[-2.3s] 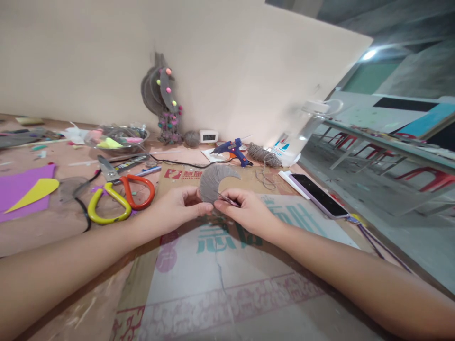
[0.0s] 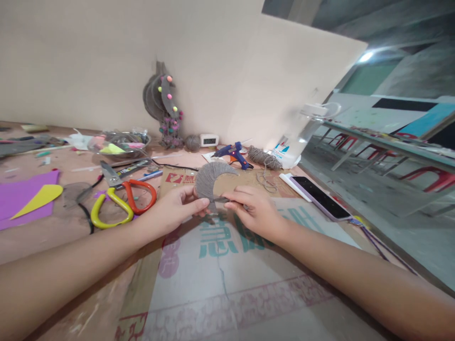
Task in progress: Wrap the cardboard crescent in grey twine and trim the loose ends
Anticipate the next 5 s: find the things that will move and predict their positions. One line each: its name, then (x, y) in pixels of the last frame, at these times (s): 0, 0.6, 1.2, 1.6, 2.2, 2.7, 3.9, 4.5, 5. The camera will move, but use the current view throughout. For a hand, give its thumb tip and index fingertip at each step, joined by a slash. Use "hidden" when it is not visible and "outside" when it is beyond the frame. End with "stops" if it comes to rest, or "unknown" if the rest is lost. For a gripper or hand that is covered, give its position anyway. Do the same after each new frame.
grey twine-wrapped crescent: (206, 180) (206, 180) (206, 180) (207, 181) (207, 181) (207, 181) (207, 182) (207, 181) (213, 186)
small metal thread snips: (225, 200) (224, 201) (227, 197) (224, 200) (227, 197) (224, 200) (224, 202) (228, 194) (231, 208)
left hand: (210, 202)/(209, 206) (211, 202)/(208, 207) (212, 202)/(209, 206) (210, 202)/(209, 205) (211, 202)/(209, 206) (210, 201)/(207, 206) (212, 204)/(212, 205) (212, 203)/(211, 206) (217, 213)/(217, 214)
right hand: (227, 203)/(222, 197) (226, 205)/(220, 199) (229, 201)/(223, 195) (227, 204)/(222, 197) (229, 201)/(225, 195) (228, 204)/(222, 198) (226, 206)/(220, 199) (229, 201)/(225, 193) (216, 212)/(223, 217)

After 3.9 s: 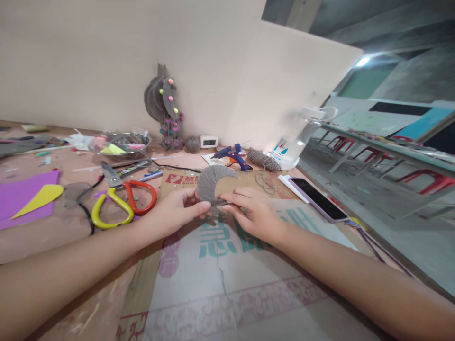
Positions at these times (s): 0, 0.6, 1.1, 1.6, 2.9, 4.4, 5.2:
small metal thread snips: (223, 203) (227, 196) (231, 208) (231, 208) (228, 198) (226, 200) (223, 203)
left hand: (212, 205)/(212, 206) (212, 204)/(211, 207) (217, 214)/(217, 215) (214, 210)/(212, 213) (209, 207)/(210, 208) (209, 205)/(210, 208) (211, 208)/(215, 209)
right hand: (225, 207)/(220, 200) (229, 202)/(225, 194) (216, 212)/(222, 218) (217, 213)/(223, 218) (231, 203)/(224, 195) (229, 205)/(223, 198) (226, 207)/(221, 201)

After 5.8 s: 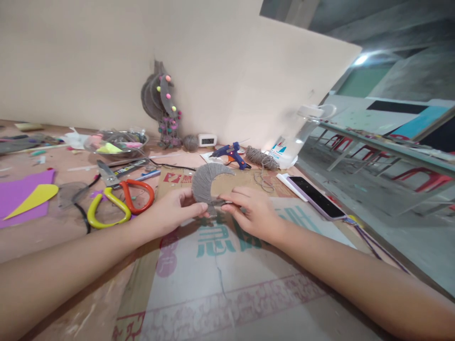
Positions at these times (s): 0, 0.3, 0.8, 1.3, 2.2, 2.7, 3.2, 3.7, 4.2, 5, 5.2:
grey twine-wrapped crescent: (203, 182) (203, 182) (203, 180) (204, 182) (205, 185) (208, 189) (209, 187) (208, 188) (210, 188) (206, 184) (204, 182)
small metal thread snips: (220, 202) (219, 202) (223, 200) (222, 201) (224, 199) (229, 205) (228, 206) (229, 206) (229, 206) (229, 195) (224, 198)
left hand: (208, 206)/(211, 207) (208, 207)/(211, 208) (209, 206)/(211, 209) (209, 208)/(213, 208) (210, 210)/(213, 212) (214, 219)/(215, 218) (213, 212)/(213, 217) (212, 216)/(209, 219) (213, 216)/(211, 220) (211, 208)/(218, 205) (210, 206)/(216, 203)
right hand: (223, 206)/(219, 201) (223, 206)/(220, 201) (225, 205)/(221, 199) (224, 205)/(220, 199) (225, 202)/(220, 197) (213, 211)/(219, 214) (215, 213)/(217, 217) (216, 211)/(222, 217) (216, 211)/(221, 217) (230, 201)/(222, 192) (228, 203)/(220, 195)

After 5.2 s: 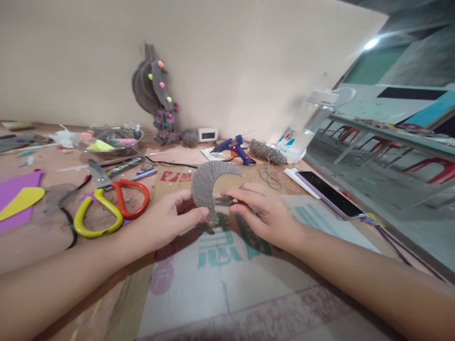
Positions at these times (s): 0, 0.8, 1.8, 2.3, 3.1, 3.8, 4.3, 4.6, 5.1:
left hand: (211, 210)/(219, 205) (211, 211)/(219, 205) (212, 211)/(222, 204) (211, 209)/(215, 212) (211, 211)/(216, 213) (211, 213)/(220, 211) (212, 209)/(214, 212) stops

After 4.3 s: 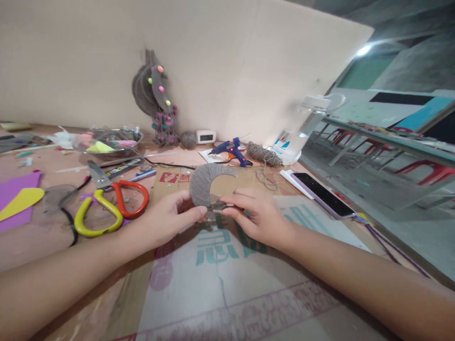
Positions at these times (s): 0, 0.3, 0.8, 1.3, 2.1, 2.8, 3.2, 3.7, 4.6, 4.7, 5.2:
left hand: (210, 208)/(212, 211) (209, 210)/(211, 213) (210, 208)/(213, 212) (210, 209)/(212, 211) (210, 211)/(218, 204) (211, 209)/(218, 206) (210, 209)/(212, 213) (212, 209)/(218, 209) (210, 210)/(212, 212) stops

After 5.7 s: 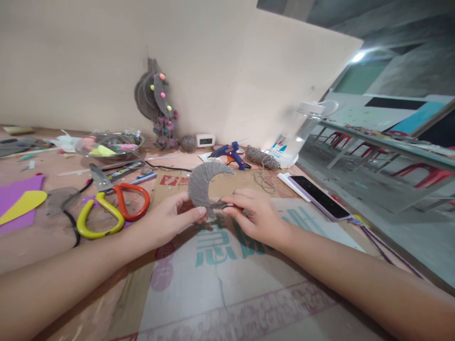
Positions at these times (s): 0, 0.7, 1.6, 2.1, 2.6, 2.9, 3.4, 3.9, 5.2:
grey twine-wrapped crescent: (200, 182) (199, 182) (201, 186) (202, 184) (213, 193) (212, 193) (211, 195) (207, 196) (201, 191)
small metal thread snips: (221, 206) (220, 206) (221, 208) (229, 198) (229, 210) (231, 205) (231, 211) (230, 210) (223, 208)
right hand: (225, 209)/(221, 205) (225, 209)/(220, 205) (224, 211)/(219, 204) (224, 208)/(224, 198) (214, 211)/(226, 221) (218, 207)/(229, 220) (215, 213)/(222, 219) (217, 214)/(219, 217) (226, 211)/(222, 204)

